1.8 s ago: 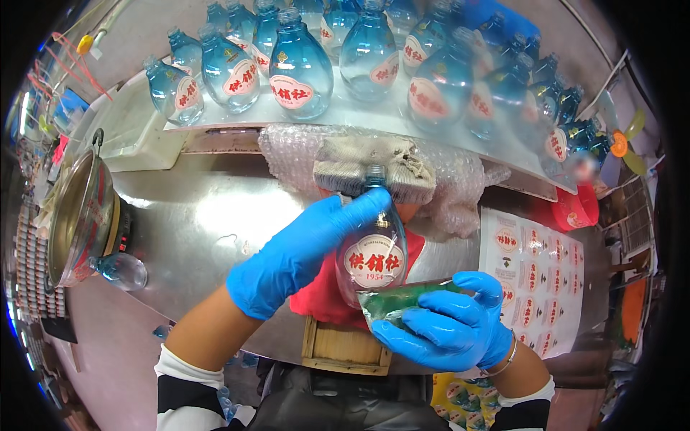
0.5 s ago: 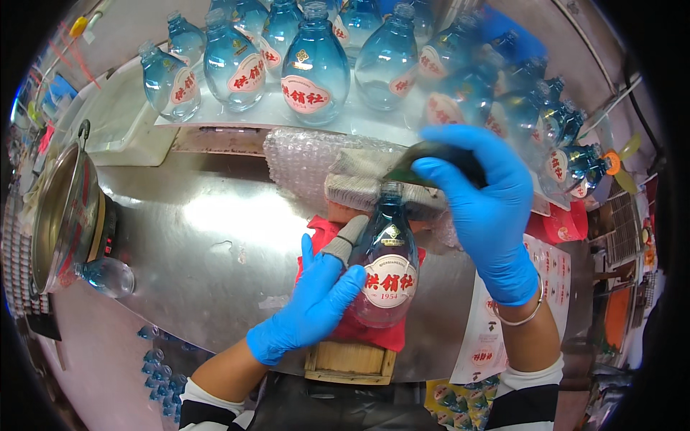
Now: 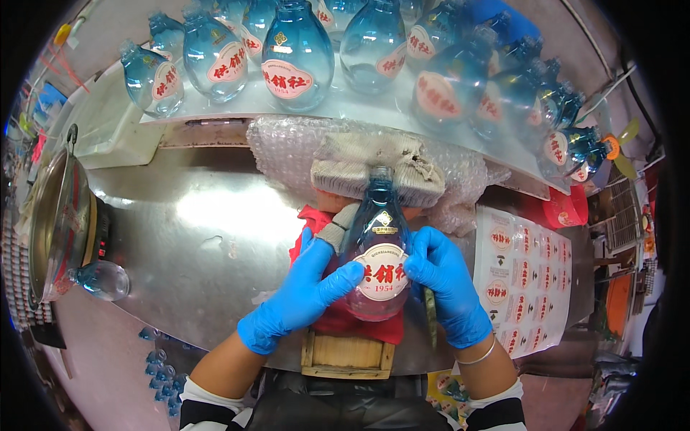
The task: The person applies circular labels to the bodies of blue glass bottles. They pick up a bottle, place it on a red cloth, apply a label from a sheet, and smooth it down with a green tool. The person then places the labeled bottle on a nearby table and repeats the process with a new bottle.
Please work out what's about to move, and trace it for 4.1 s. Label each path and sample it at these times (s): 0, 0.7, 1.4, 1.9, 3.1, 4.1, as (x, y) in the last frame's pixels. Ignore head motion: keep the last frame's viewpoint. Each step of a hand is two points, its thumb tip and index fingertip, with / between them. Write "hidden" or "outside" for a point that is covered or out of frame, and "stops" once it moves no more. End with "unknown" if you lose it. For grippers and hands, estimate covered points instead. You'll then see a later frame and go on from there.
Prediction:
green scraper: (430, 312) (430, 318) (424, 317) (425, 259) (450, 255) (451, 274)
left hand: (361, 269)/(355, 212) (349, 255)/(352, 215) (347, 259)/(348, 222) (395, 315)/(351, 232) (367, 316)/(388, 210) (374, 310)/(336, 224)
right hand: (401, 262)/(419, 260) (406, 261)/(415, 262) (417, 246)/(411, 262) (417, 271)/(418, 248) (459, 239)/(466, 240) (465, 281)/(460, 284)

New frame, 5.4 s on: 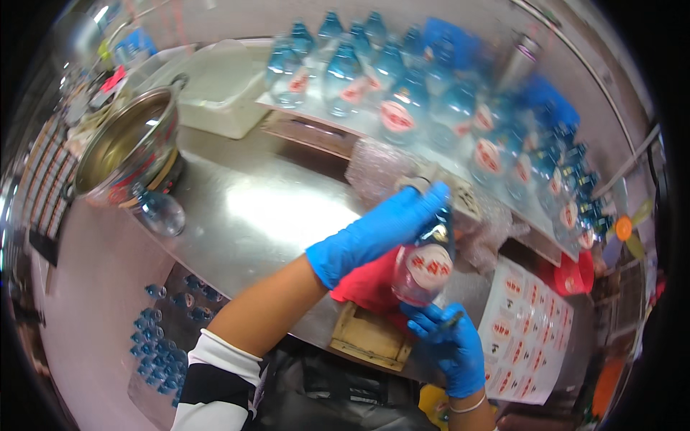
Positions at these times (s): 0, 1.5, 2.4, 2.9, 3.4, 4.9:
blue glass bottle: (426, 253) (191, 341) (198, 335) stops
blue glass bottle: hidden (198, 397) (213, 404) (219, 409) (54, 232) (149, 129)
green scraper: (451, 321) hidden hidden hidden (471, 284) (505, 323)
left hand: (440, 188)/(448, 188) (188, 332)/(186, 335) (213, 402)/(209, 403) (216, 408)/(218, 412) (53, 273)/(57, 270) (136, 136)/(130, 139)
right hand: (455, 321)/(441, 310) (319, 211)/(312, 220) (369, 186)/(359, 197) (423, 199)/(402, 206) (485, 257)/(468, 265) (524, 307)/(515, 311)

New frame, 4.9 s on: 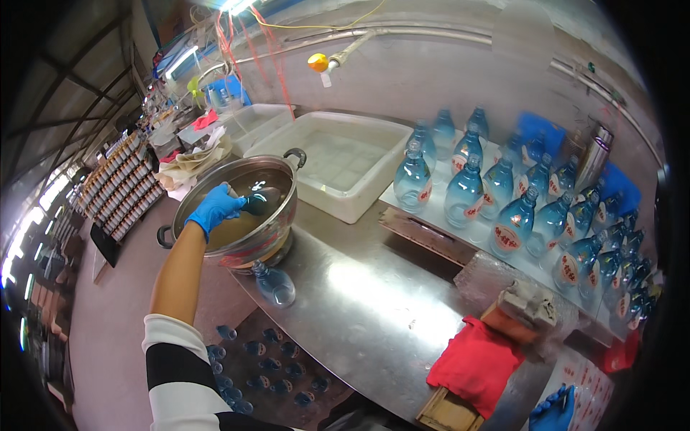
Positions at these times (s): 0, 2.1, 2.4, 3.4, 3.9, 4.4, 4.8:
blue glass bottle: (262, 200) hidden hidden (545, 361) (521, 355) (514, 338) (507, 349)

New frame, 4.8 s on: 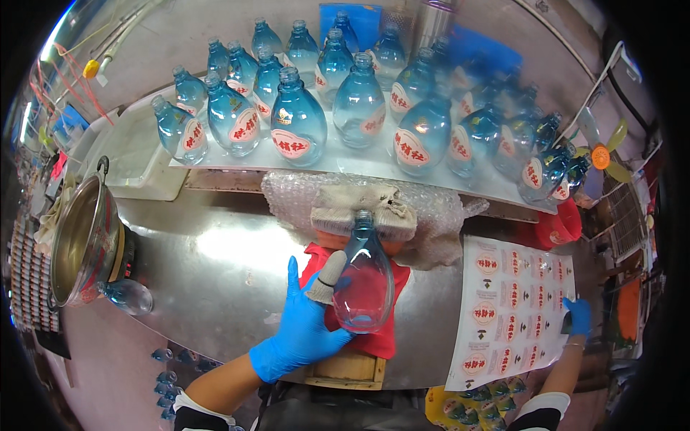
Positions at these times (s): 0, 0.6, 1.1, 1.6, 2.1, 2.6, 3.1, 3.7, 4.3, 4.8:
green scraper: (567, 322) (546, 333) (479, 357) (422, 322) (422, 323) (414, 336) (406, 347) (403, 351) (407, 348) (396, 322)
round label with red characters: hidden hidden (430, 339) (370, 295) (368, 293) (367, 288) (369, 283) stops
left hand: (360, 329)/(340, 258) (351, 334)/(326, 251) (358, 299)/(343, 238) (372, 326)/(346, 248) (353, 293)/(355, 251) (368, 246)/(377, 252) (344, 272)/(353, 239) (351, 313)/(344, 247) stops
right hand: (568, 300)/(572, 300) (575, 296)/(577, 295) (452, 320)/(443, 307) (374, 265)/(368, 257) (393, 263)/(412, 256) (368, 314)/(393, 311) (395, 297)/(399, 303) (383, 306)/(398, 304) (385, 303)/(396, 303) (416, 313)/(419, 304)

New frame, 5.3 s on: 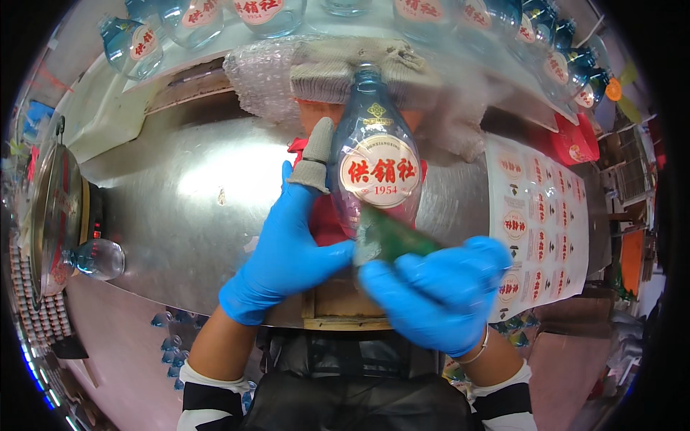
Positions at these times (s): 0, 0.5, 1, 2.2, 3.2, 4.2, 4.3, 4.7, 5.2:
green scraper: (390, 241) (401, 282) hidden (453, 248) (454, 247) (424, 276) (426, 278) (426, 260) (427, 271)
round label with red characters: (381, 171) (383, 176) (375, 170) (377, 166) (380, 171) (369, 170) (369, 171) (366, 166) (370, 165)
left hand: (370, 239)/(325, 132) (372, 240)/(313, 133) (368, 135)/(360, 128) (359, 209)/(338, 129) (361, 225)/(326, 138) (356, 221)/(322, 141) (357, 221)/(323, 141) (347, 215)/(325, 138) (351, 199)/(328, 140)
right hand: (401, 286)/(387, 275) (413, 307)/(400, 311) (395, 215)/(420, 219) (441, 180)/(434, 197) (472, 231)/(471, 223) (403, 206)/(412, 209) (402, 199)/(411, 208) (404, 187)/(412, 205) (407, 197)/(412, 207)

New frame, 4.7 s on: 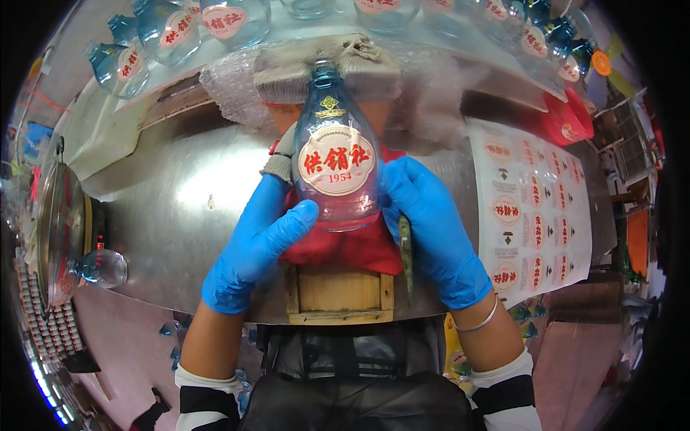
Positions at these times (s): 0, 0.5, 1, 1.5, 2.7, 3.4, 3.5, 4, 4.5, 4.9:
blue glass bottle: (335, 153) (340, 151) (346, 152) (351, 156) (344, 166) (341, 161) stops
green scraper: (405, 250) (409, 261) (413, 231) (383, 245) (348, 65) (407, 227) (415, 233) (415, 239) (398, 245) (422, 233)
round label with red characters: (336, 159) (341, 158) (351, 160) (359, 167) (351, 184) stops
left hand: (316, 207)/(299, 137) (319, 191)/(303, 138) (330, 204)/(296, 134) (341, 237)/(306, 134) (285, 121)/(332, 124) (320, 167)/(319, 134) (316, 166)/(319, 135) (319, 175)/(321, 137) (321, 178)/(319, 136) (309, 161)/(326, 135)
right hand: (374, 176)/(388, 195) (381, 187)/(389, 198) (428, 205)/(436, 202) (366, 297)/(342, 296) (332, 72)/(329, 53) (368, 176)/(394, 174) (371, 175)/(394, 174) (367, 184)/(395, 171) (365, 191)/(389, 174) (373, 174)/(392, 174)

